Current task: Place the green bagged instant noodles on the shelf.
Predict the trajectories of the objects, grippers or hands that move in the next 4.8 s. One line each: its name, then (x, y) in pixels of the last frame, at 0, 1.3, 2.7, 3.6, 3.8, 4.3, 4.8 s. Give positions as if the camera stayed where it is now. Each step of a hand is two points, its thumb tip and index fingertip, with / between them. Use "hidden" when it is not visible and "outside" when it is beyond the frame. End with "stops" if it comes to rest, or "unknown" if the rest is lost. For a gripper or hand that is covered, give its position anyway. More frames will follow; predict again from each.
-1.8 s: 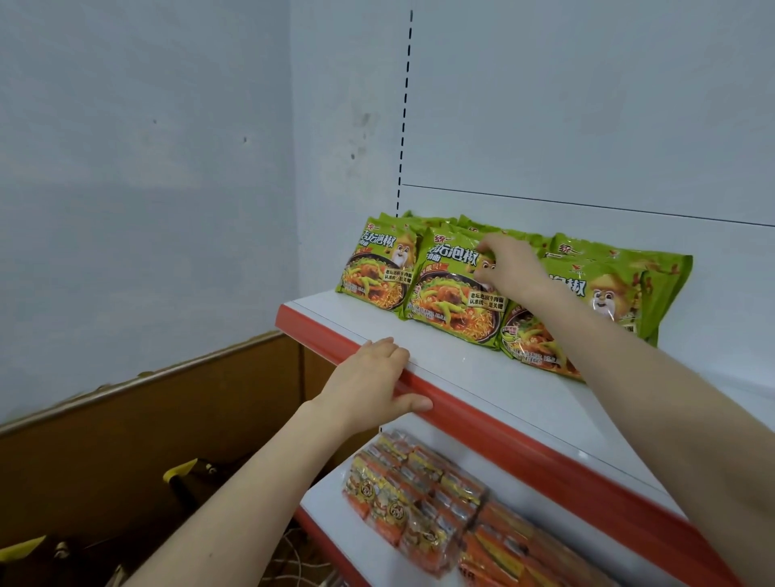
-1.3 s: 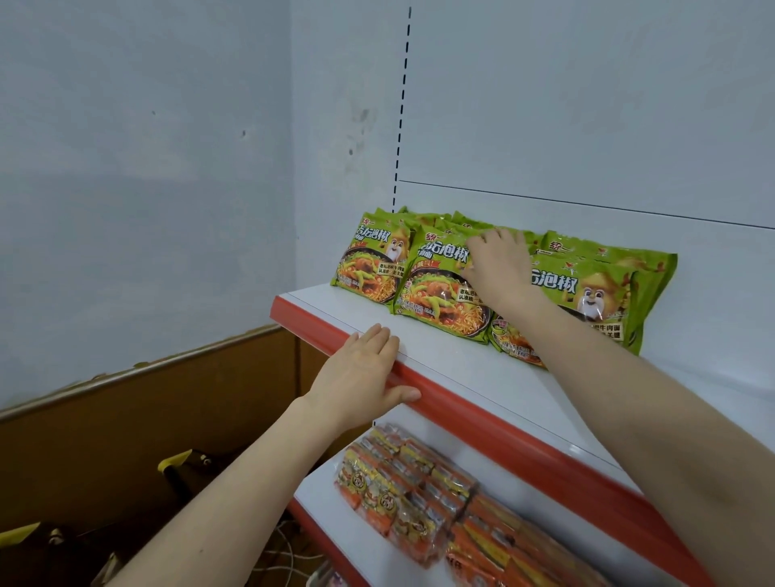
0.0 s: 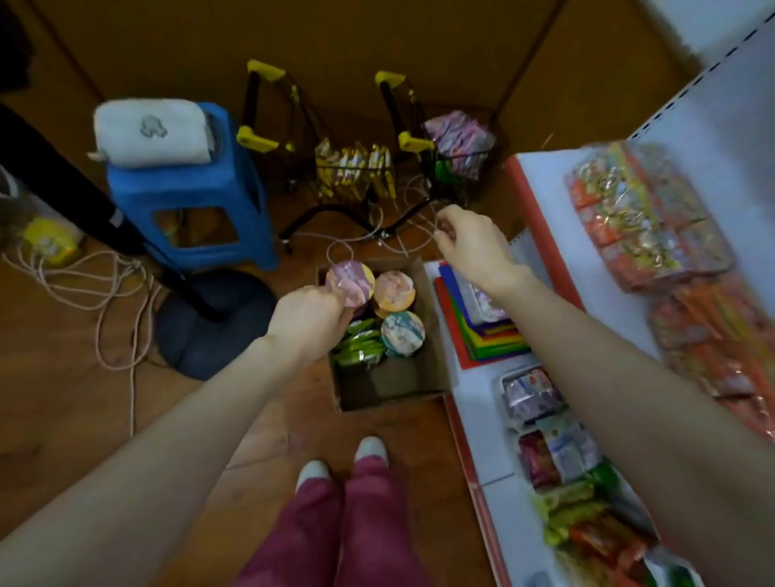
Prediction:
green instant noodle bag: (361, 346) (368, 347) (377, 320) (500, 126) outside hidden hidden
green instant noodle bag: (360, 357) (364, 360) (391, 361) hidden hidden hidden hidden
left hand: (351, 303)/(337, 294) (349, 348)/(350, 344) (365, 333)/(358, 329) (545, 19)/(505, 26) unknown
right hand: (438, 227)/(437, 212) (379, 363)/(374, 354) (421, 362)/(414, 353) outside outside unknown

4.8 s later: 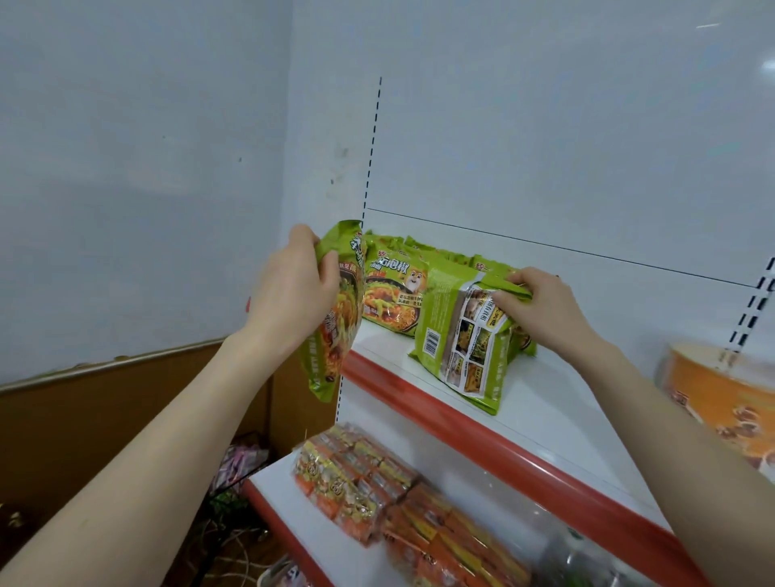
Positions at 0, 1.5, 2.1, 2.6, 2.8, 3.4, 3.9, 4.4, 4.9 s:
green instant noodle bag: (335, 310) (453, 316) (461, 323) (418, 317) stops
green instant noodle bag: (469, 335) (583, 354) (585, 356) (471, 289) (444, 303) (394, 261) (395, 250) (379, 294) (376, 297)
left hand: (330, 242)/(319, 248) (412, 306)/(414, 291) (422, 302)/(407, 300) (454, 230)/(467, 269) (421, 277)/(411, 266) (365, 263)/(354, 252) (380, 371)/(365, 324) (381, 373)/(368, 338) (382, 373)/(369, 339)
right hand: (490, 291)/(501, 280) (610, 331)/(634, 313) (615, 332)/(636, 316) (511, 323)/(501, 304) (450, 354)/(445, 333) (415, 249)/(424, 278) (412, 243)/(428, 225) (388, 273)/(394, 256) (393, 272)/(402, 258)

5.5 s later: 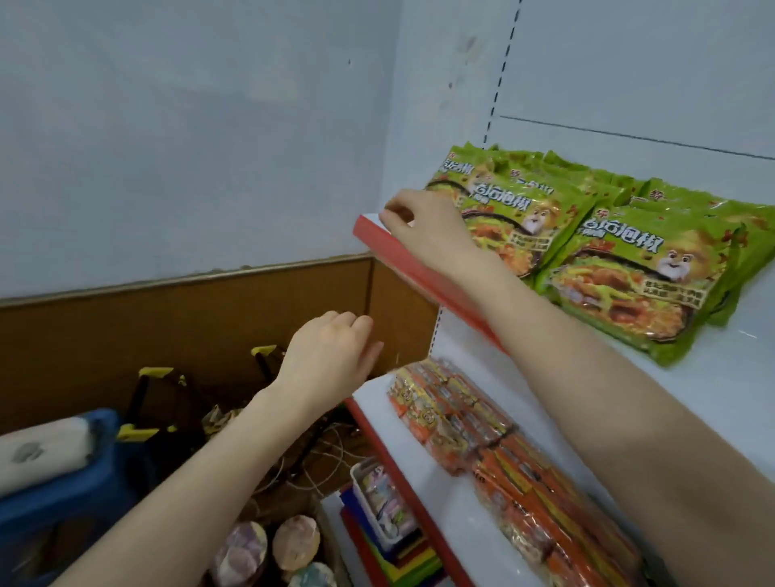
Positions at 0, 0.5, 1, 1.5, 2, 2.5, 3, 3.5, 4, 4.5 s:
green instant noodle bag: hidden outside outside outside outside outside outside (252, 545) (223, 461) (249, 309)
green instant noodle bag: hidden outside outside outside outside outside outside outside (226, 539) (286, 390)
left hand: (377, 348)/(361, 341) (174, 503)/(162, 501) (169, 580)/(160, 578) outside outside outside outside (225, 579)/(231, 572) (211, 451)/(211, 444) (235, 263)/(237, 257)
right hand: (383, 209)/(384, 214) (220, 385)/(228, 377) (250, 513)/(257, 508) outside outside outside outside outside (284, 550)/(272, 534) (328, 364)/(340, 361)

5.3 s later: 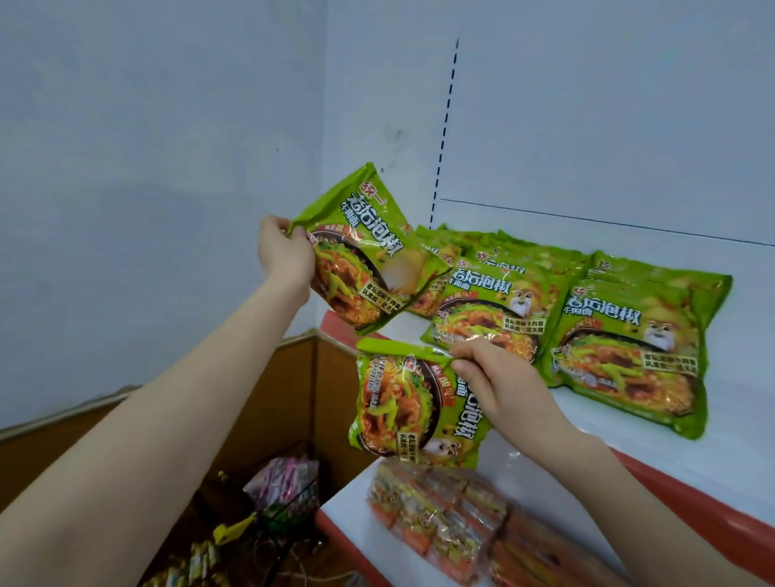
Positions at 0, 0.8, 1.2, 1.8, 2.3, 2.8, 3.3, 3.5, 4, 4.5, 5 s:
green instant noodle bag: (366, 251) (396, 271) (360, 251) (354, 260) (354, 260) (354, 260) (354, 260) (354, 260) hidden hidden hidden
green instant noodle bag: (418, 407) (403, 372) (407, 374) (434, 374) (424, 343) (433, 301) (473, 254) (435, 246) (391, 276) (393, 277) (406, 279)
left hand: (293, 228)/(295, 225) (388, 282)/(370, 281) (457, 329)/(455, 273) (463, 330)/(465, 281) (424, 318)/(427, 284) (404, 299)/(400, 295) (434, 351)/(424, 318) (424, 363)/(426, 332) (415, 370)/(419, 343) (412, 373)/(414, 344) (419, 376)/(422, 347)
right hand: (452, 358)/(442, 354) (457, 357)/(458, 364) (459, 358)/(462, 366) (491, 355)/(491, 360) (488, 302)/(480, 304) (508, 312)/(524, 303) (534, 258)/(570, 240) (486, 242)/(517, 226) (432, 266)/(453, 247) (435, 270)/(459, 248) (453, 261)/(461, 254)

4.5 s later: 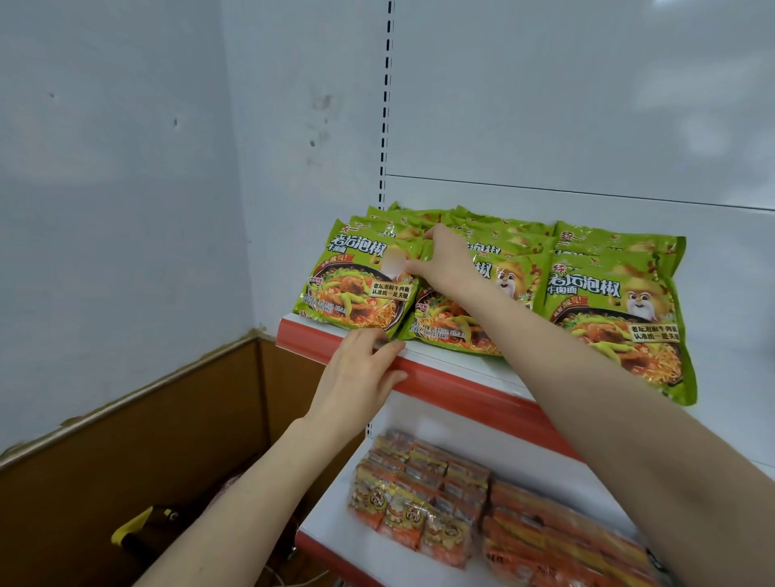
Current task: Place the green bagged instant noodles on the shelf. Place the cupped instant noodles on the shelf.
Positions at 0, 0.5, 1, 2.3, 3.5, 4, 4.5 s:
left hand: (396, 382)/(394, 349) (407, 385)/(405, 352) (361, 478)/(357, 441) outside outside unknown
right hand: (405, 261)/(425, 232) (426, 249)/(430, 239) (318, 288)/(309, 265) outside outside outside outside

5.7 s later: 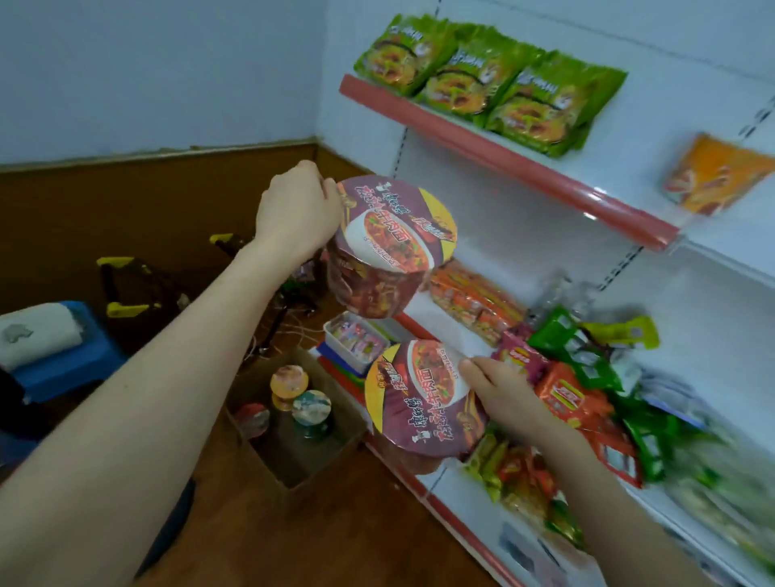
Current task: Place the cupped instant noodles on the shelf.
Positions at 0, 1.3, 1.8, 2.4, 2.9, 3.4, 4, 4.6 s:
purple instant noodle cup: (426, 402) hidden hidden hidden hidden outside outside hidden
left hand: (326, 169)/(316, 182) outside unknown

